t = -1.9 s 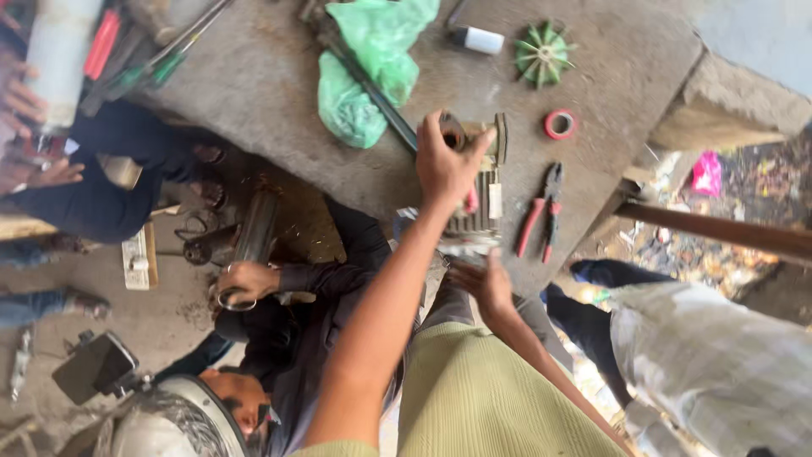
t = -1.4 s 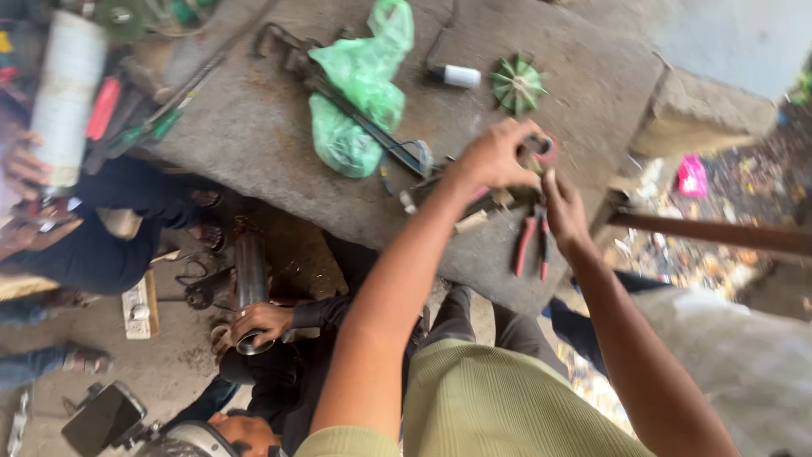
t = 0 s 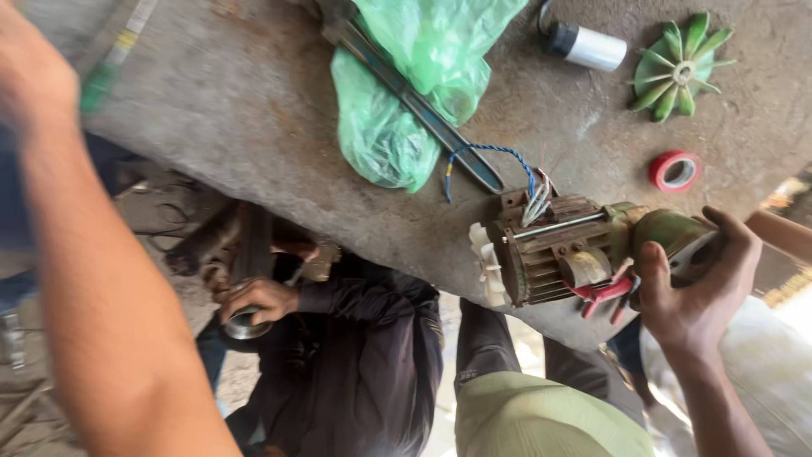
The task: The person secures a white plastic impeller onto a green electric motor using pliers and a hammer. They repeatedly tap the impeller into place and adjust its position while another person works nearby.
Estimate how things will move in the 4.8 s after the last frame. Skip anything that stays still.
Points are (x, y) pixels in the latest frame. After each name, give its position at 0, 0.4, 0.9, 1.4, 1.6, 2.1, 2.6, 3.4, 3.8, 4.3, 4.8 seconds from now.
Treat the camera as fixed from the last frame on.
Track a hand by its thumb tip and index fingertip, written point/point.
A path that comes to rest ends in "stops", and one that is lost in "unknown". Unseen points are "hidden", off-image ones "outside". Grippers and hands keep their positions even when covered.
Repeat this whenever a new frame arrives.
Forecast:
green electric pump motor: (590, 250) (579, 245) (587, 262) (590, 269) (590, 269) (590, 269) (590, 269) (590, 269) (595, 270) (576, 276) (577, 279)
steel hammer with dark handle: hidden outside outside outside outside (694, 353) (750, 259) (732, 212) (731, 311) stops
red-handled pliers: (612, 294) (612, 294) (612, 294) (612, 294) (612, 294) (612, 294) (612, 294) (612, 294) (622, 292) (590, 357) (535, 379)
white plastic impeller: (486, 264) (486, 264) (494, 287) (488, 287) (488, 287) (486, 278) (480, 272) (480, 275) (482, 277) (480, 296) (481, 296)
right hand: (650, 246)/(710, 222) (629, 231)/(691, 202) (623, 293)/(714, 206) (796, 370)/(782, 382) (757, 341)/(751, 364) (672, 313)/(669, 333) (722, 194)/(701, 221) (689, 170)/(713, 194) (578, 266)/(632, 249) (572, 347)/(578, 328) (516, 366)/(541, 365)

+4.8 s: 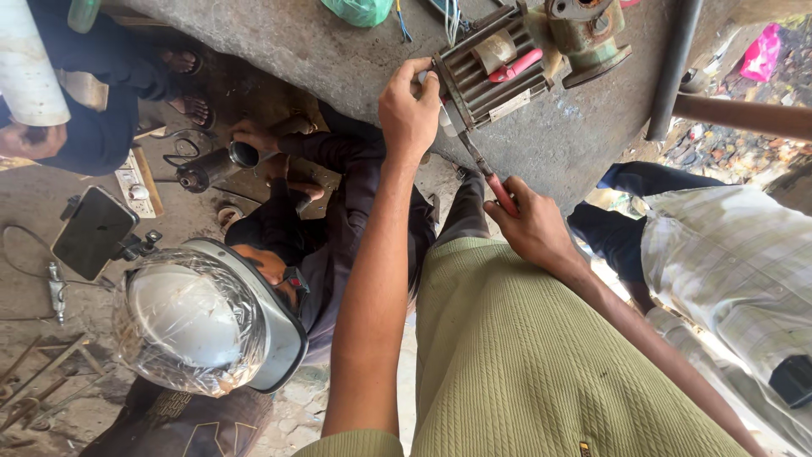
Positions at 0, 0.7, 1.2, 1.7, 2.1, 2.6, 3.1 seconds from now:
green electric pump motor: (520, 57) (517, 65) (520, 68) (519, 67) (519, 66) (513, 72) (512, 74)
white plastic impeller: (440, 109) (440, 120) (443, 124) (443, 123) (441, 121) (442, 127) (440, 117)
left hand: (432, 73)/(429, 62) (423, 95)/(419, 83) (418, 96)/(419, 85) (420, 92)/(417, 80) (421, 92)/(419, 82) (422, 92)/(418, 81) (434, 96)/(418, 76)
right hand: (488, 205)/(513, 206) (493, 211)/(508, 194) (496, 204)/(496, 189) (487, 206)/(495, 175) (489, 205)/(503, 205) (494, 200)/(500, 185) (505, 212)/(514, 211)

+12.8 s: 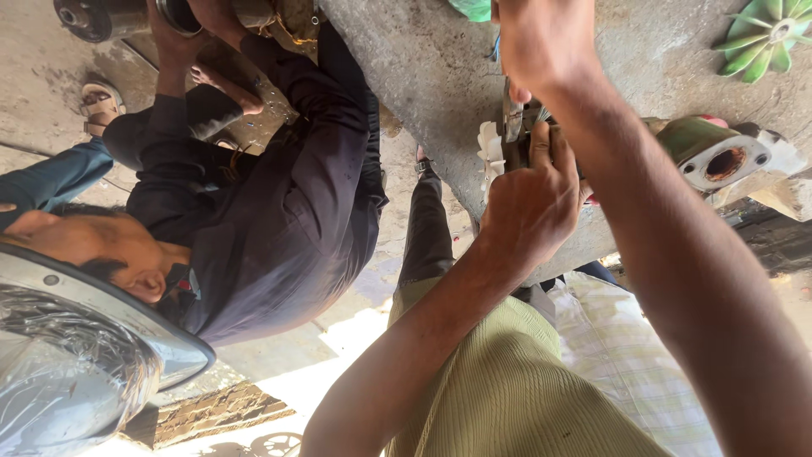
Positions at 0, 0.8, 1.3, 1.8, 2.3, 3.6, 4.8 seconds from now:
green electric pump motor: (615, 155) (616, 157) (574, 149) (543, 137) (531, 136) (503, 147) (469, 151)
steel hammer with dark handle: (768, 159) (768, 159) (768, 159) (768, 159) (768, 159) (664, 225) (650, 234)
red-handled pliers: (515, 91) (550, 65) (728, 288) (569, 270) (561, 227) (578, 219) (578, 219)
white plastic impeller: (490, 155) (490, 142) (473, 154) (448, 146) (437, 146) (429, 126) (419, 99)
left hand: (586, 177)/(547, 126) (586, 177)/(551, 129) (473, 88)/(482, 102) (474, 96)/(478, 106) (468, 92)/(472, 110) (460, 144)/(435, 72) (444, 126)/(435, 67)
right hand: outside/(509, 26) outside outside/(811, 295) (634, 262)/(611, 255) (630, 212)/(609, 200) (578, 231)/(580, 218) (569, 241)/(579, 238)

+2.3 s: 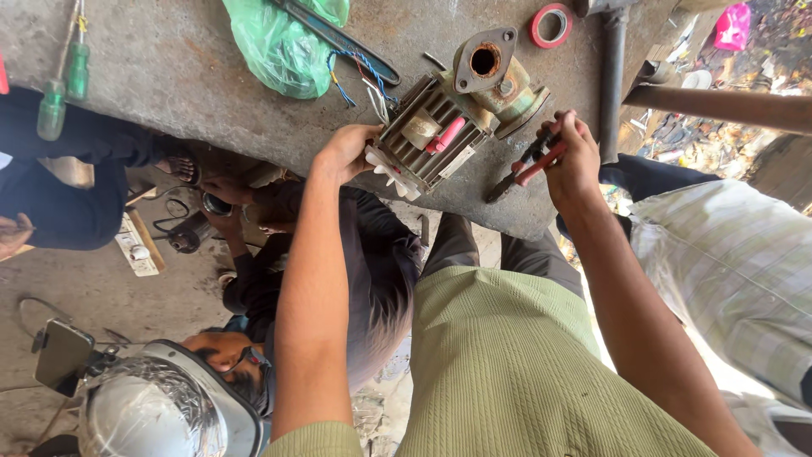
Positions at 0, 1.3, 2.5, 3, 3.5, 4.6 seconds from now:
green electric pump motor: (454, 117) (425, 143) (394, 165) (387, 165) (366, 176) (342, 185)
steel hammer with dark handle: (613, 61) (557, 113) (577, 123) (659, 132) (622, 130) (487, 148)
white plastic impeller: (391, 175) (351, 170) (324, 161) (316, 161) (295, 170) hidden
left hand: (383, 125)/(396, 134) (380, 166)/(335, 135) (351, 165)/(329, 133) (344, 169)/(322, 139) (326, 182)/(305, 150) (303, 207)/(289, 168)
right hand: (573, 112)/(556, 115) (528, 161)/(529, 149) (537, 173)/(548, 164) (606, 172)/(622, 172) (573, 175)/(586, 169) (500, 158)/(510, 154)

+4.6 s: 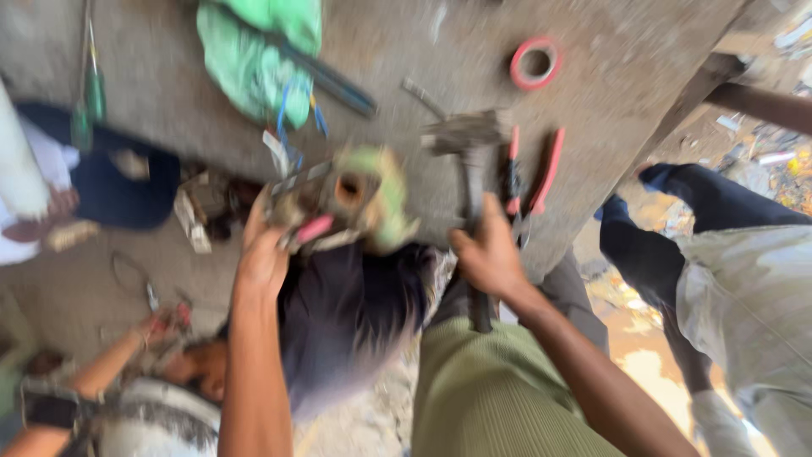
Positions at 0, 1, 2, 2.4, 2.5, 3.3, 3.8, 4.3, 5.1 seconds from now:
green electric pump motor: (336, 203) (374, 198) (377, 194) (423, 187) (436, 178) (421, 185) stops
steel hammer with dark handle: (473, 190) (639, 34) stops
white plastic impeller: hidden (301, 231) (324, 225) (360, 231) (368, 226) (356, 225) (370, 206) stops
left hand: (292, 226)/(283, 185) (292, 231)/(295, 206) (305, 219)/(333, 224) (347, 230)/(364, 237) (353, 230)/(361, 221) (366, 244)/(339, 211) (353, 198)/(372, 222) (349, 208)/(374, 217) (349, 200)/(378, 222)
right hand: (496, 196)/(508, 192) (596, 64)/(626, 48) (410, 216)/(436, 173) (494, 185)/(524, 147) (509, 176)/(533, 139) (498, 185)/(514, 157) (479, 199)/(503, 175) (477, 196)/(501, 172) (482, 188)/(506, 166)

